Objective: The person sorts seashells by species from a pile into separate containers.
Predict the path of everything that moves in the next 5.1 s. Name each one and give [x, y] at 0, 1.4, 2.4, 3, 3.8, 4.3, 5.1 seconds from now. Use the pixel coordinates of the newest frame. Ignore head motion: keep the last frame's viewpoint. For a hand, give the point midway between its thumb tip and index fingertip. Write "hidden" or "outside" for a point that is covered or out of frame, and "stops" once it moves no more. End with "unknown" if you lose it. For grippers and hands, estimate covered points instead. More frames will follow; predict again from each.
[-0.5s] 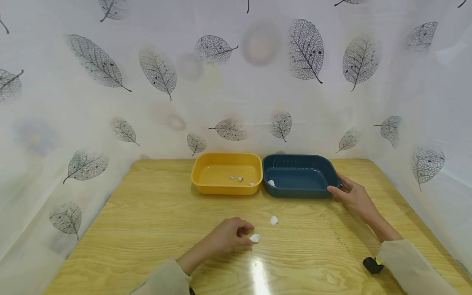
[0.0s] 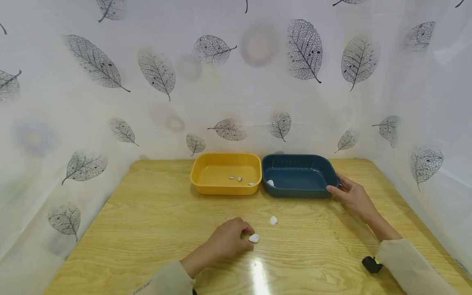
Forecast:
white seashell: [254, 238] [257, 227] [275, 179] [284, 170] [289, 170] [279, 187] [279, 187]
left hand: [254, 243] [256, 230] [276, 181] [284, 172] [290, 171] [288, 170] [279, 195]

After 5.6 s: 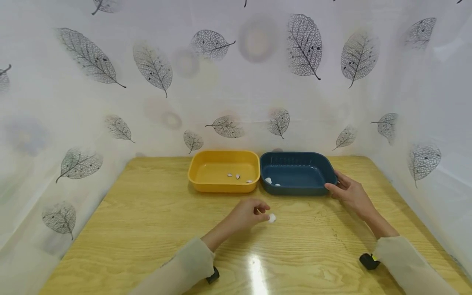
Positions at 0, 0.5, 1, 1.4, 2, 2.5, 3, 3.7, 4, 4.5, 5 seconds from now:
white seashell: [272, 218] [272, 218] [273, 218] [272, 218] [272, 218] [272, 218] [271, 218] [271, 211] [273, 202] [280, 179] [286, 171]
left hand: [270, 215] [271, 216] [273, 219] [273, 219] [272, 220] [271, 221] [270, 221] [271, 214] [274, 205] [282, 182] [288, 172]

